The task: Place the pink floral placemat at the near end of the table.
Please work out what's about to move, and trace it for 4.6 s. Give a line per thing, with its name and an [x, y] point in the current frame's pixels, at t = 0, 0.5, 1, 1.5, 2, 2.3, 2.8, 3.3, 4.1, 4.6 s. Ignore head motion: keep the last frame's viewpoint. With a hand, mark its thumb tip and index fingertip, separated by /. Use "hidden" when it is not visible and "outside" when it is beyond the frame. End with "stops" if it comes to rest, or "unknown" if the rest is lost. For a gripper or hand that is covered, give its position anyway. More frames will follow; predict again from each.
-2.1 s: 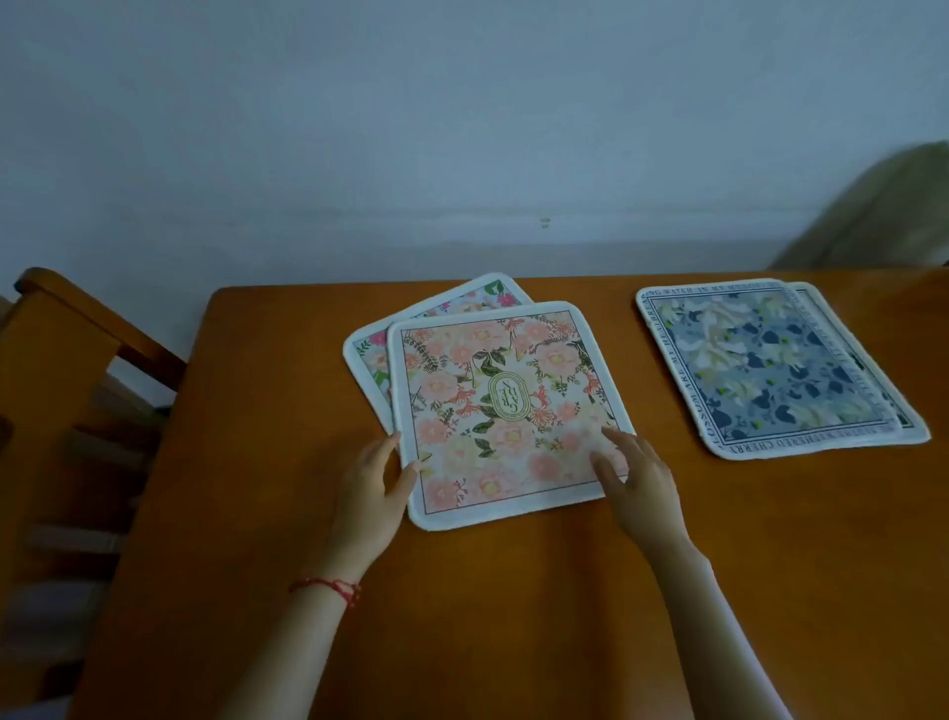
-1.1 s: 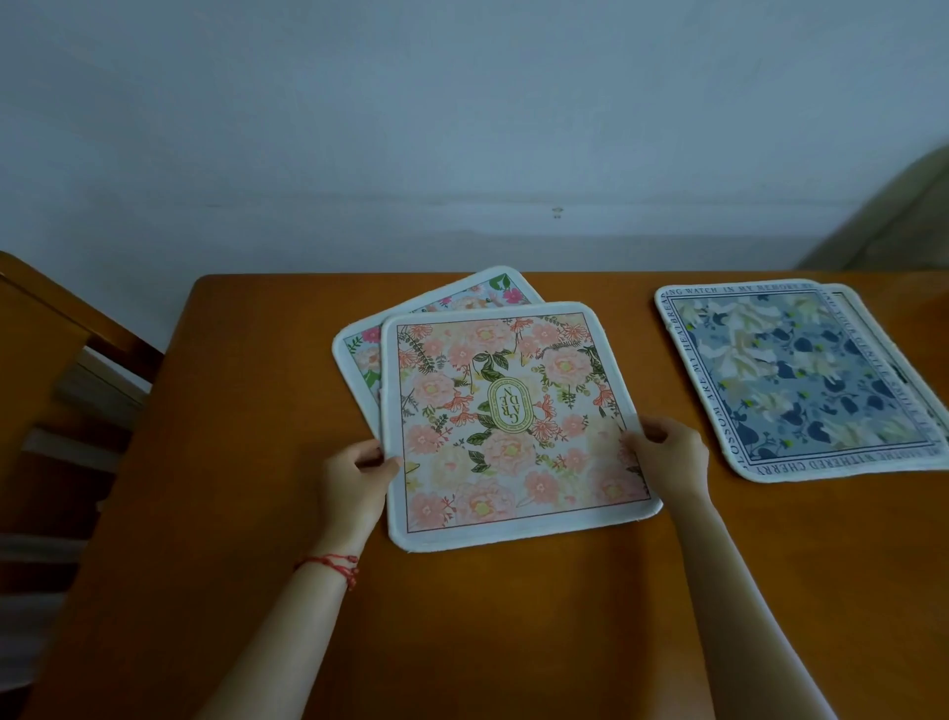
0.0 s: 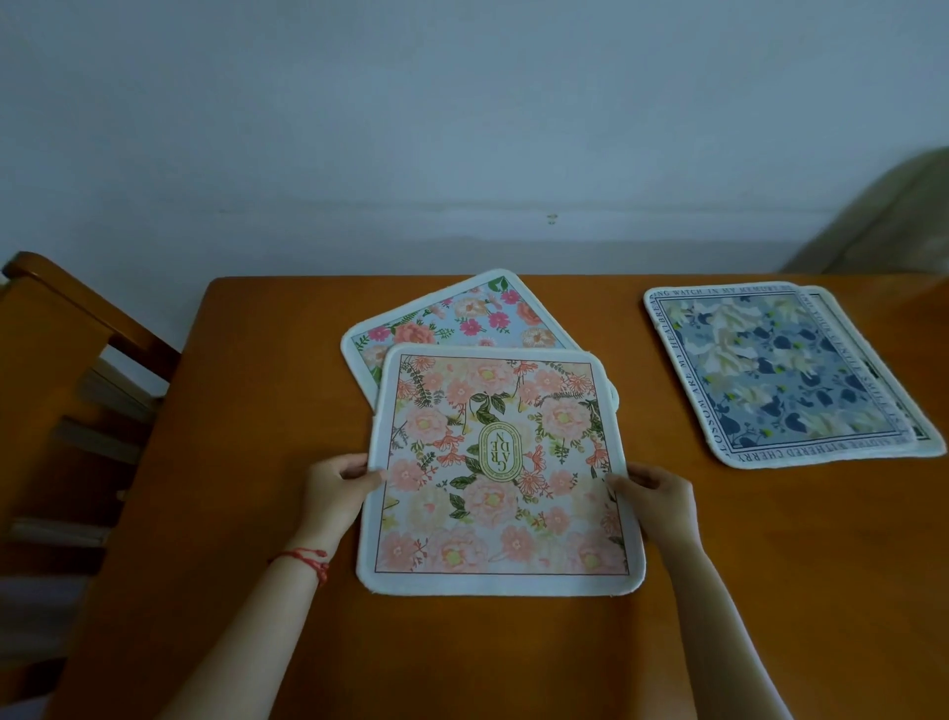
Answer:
pink floral placemat: [500, 453] [499, 466] [488, 546] [459, 712] outside outside hidden outside outside outside
left hand: [385, 473]/[386, 460] [383, 477]/[381, 466] [344, 553]/[343, 542] [261, 700]/[264, 669] outside outside unknown
right hand: [609, 475]/[613, 464] [609, 479]/[613, 473] [625, 561]/[630, 555] outside outside outside outside outside outside outside

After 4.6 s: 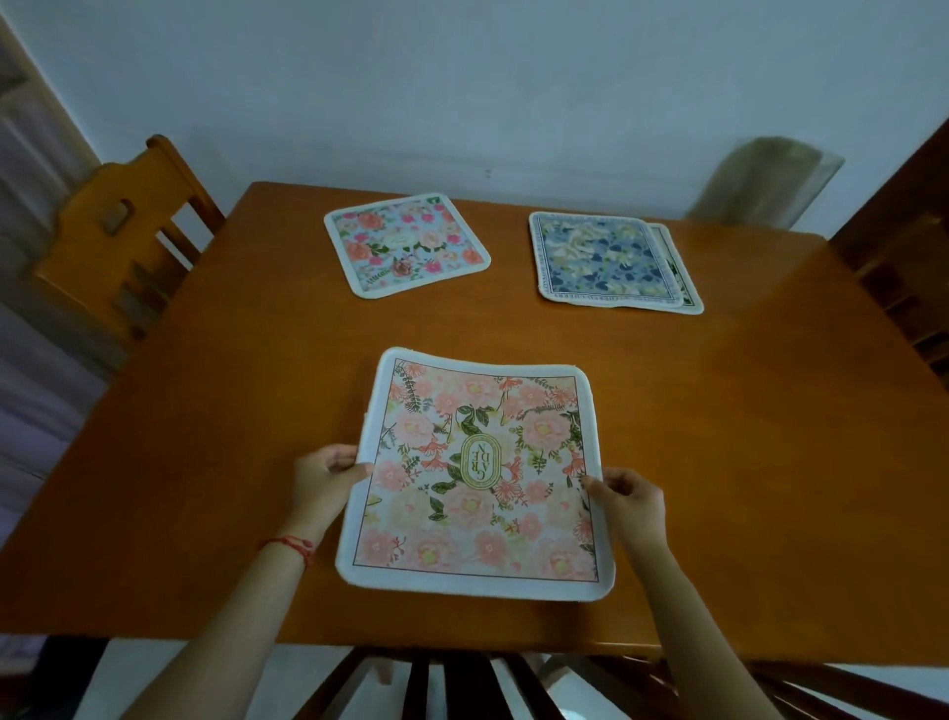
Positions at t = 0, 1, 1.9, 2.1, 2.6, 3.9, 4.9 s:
pink floral placemat: [480, 463] [479, 472] [476, 477] [476, 476] [476, 475] [484, 442] [484, 442]
left hand: [371, 466]/[372, 457] [386, 470]/[381, 462] [383, 480]/[374, 474] [383, 478]/[373, 473] [382, 478]/[374, 474] [373, 485]/[368, 477] [288, 604]/[271, 551]
right hand: [586, 476]/[591, 479] [574, 476]/[576, 473] [573, 481]/[575, 477] [571, 481]/[575, 475] [571, 481]/[574, 475] [565, 495]/[576, 478] [413, 582]/[421, 532]

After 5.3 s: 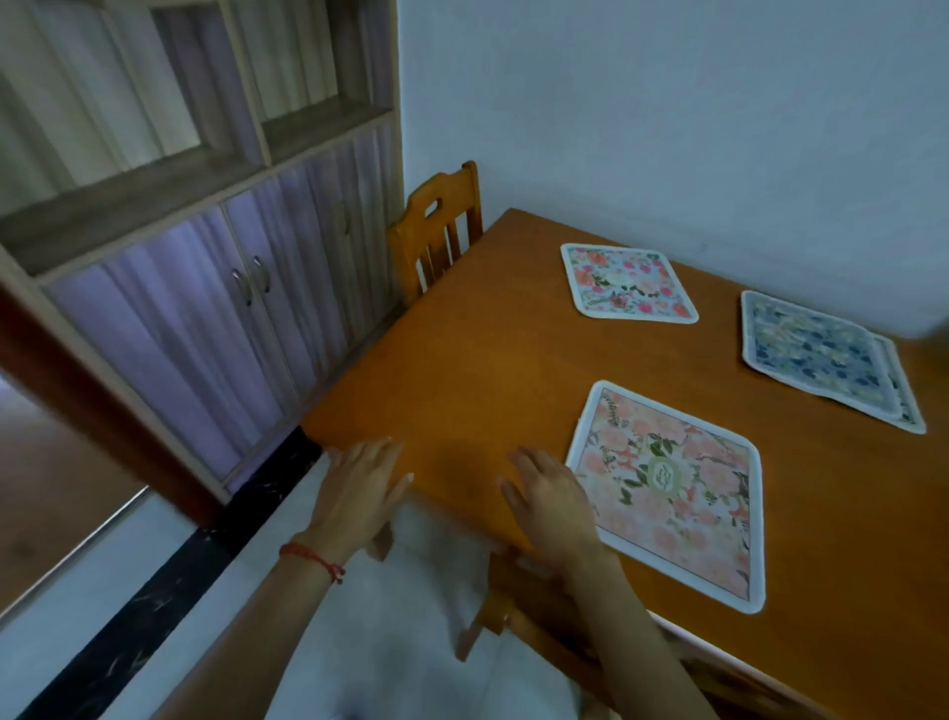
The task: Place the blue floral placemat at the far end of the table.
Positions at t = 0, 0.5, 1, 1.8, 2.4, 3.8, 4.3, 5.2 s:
left hand: [406, 477]/[396, 447] [213, 459]/[216, 449] [191, 399]/[190, 395] [259, 284]/[262, 283] [312, 238]/[319, 234] [463, 222]/[470, 229] [502, 238]/[511, 237] [568, 239]/[577, 238]
right hand: [498, 474]/[505, 449] [270, 423]/[304, 406] [266, 378]/[282, 374] [300, 263]/[321, 284] [344, 253]/[363, 254] [478, 258]/[498, 258] [516, 275]/[536, 277] [592, 281]/[609, 292]

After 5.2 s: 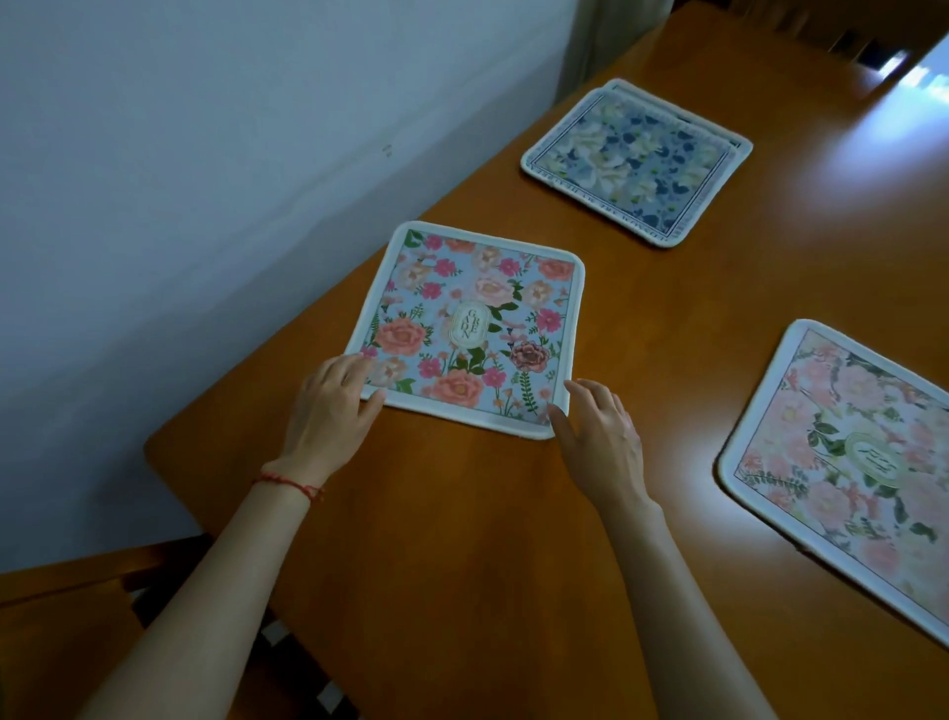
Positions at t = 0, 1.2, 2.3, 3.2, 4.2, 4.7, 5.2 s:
light blue placemat with pink roses: [470, 324] [471, 330] [481, 342] [524, 421] [673, 619] outside outside
left hand: [380, 389]/[368, 361] [375, 319]/[355, 302] [393, 327]/[382, 314] [425, 393]/[415, 376] [562, 560]/[549, 526] [658, 625]/[649, 586] outside/[777, 683]
right hand: [550, 405]/[569, 382] [567, 340]/[580, 333] [572, 354]/[581, 345] [631, 440]/[640, 430] [798, 687]/[807, 668] outside outside

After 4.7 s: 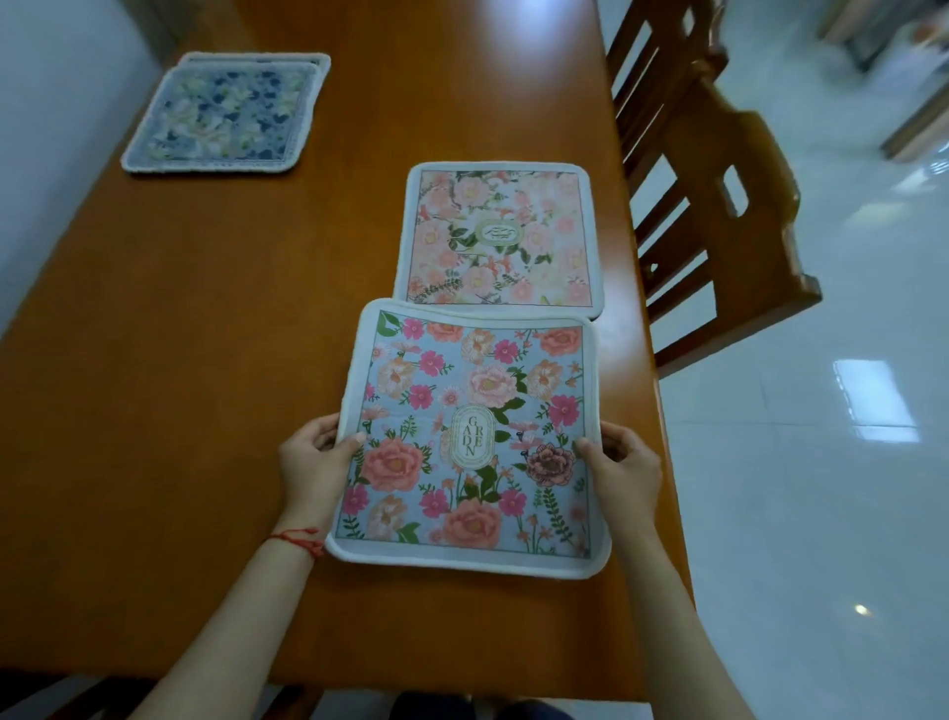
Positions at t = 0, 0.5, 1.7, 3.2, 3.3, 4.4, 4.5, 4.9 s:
light blue placemat with pink roses: [473, 436] [572, 474] outside outside outside [856, 42] [847, 28] outside
left hand: [364, 432]/[352, 414] [469, 433]/[460, 411] [889, 524]/[863, 492] [885, 228]/[857, 219] [885, 209]/[857, 201] [794, 42]/[772, 43] [788, 29]/[767, 30] outside
right hand: [578, 435]/[587, 422] [690, 515]/[700, 506] outside outside outside [926, 34]/[925, 28] [913, 19]/[911, 15] outside

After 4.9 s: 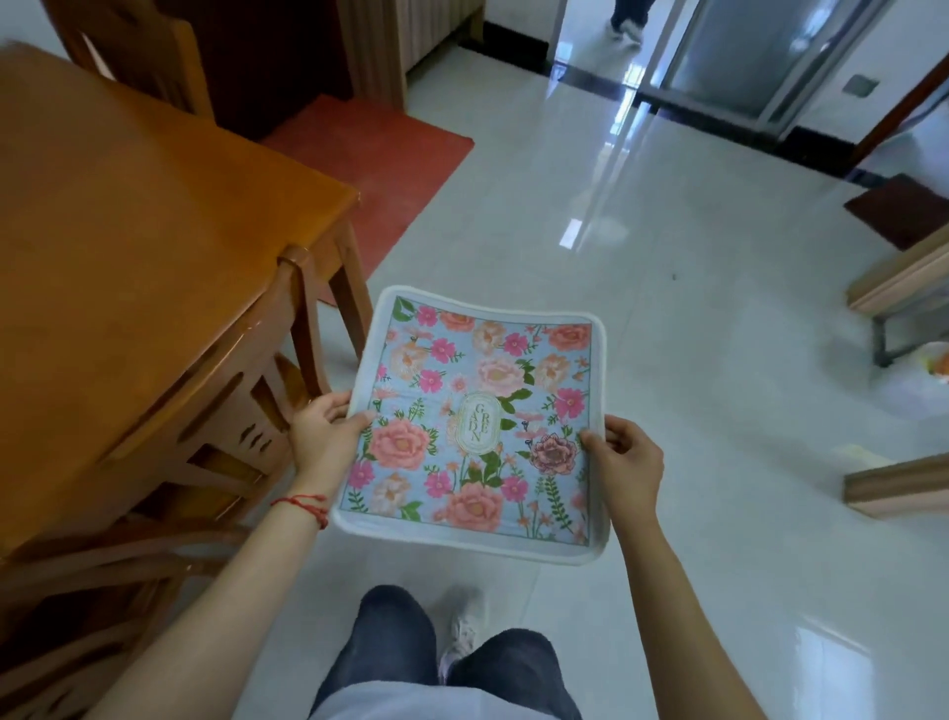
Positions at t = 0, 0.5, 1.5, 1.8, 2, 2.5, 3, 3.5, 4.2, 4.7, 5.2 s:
light blue placemat with pink roses: [477, 422] [452, 343] [361, 327] [276, 348] [218, 344] [91, 307] [39, 268] [31, 283] [53, 314] stops
left hand: [372, 409]/[363, 394] [349, 346]/[342, 334] [263, 407]/[236, 399] [171, 450]/[133, 446] [100, 453]/[59, 450] outside outside outside outside outside outside
right hand: [586, 431]/[591, 419] [555, 337]/[557, 326] [442, 264]/[435, 254] [360, 266]/[350, 255] [306, 258]/[299, 248] [190, 218]/[186, 209] [127, 193]/[125, 189] [109, 217]/[111, 214] [125, 250]/[128, 248] stops

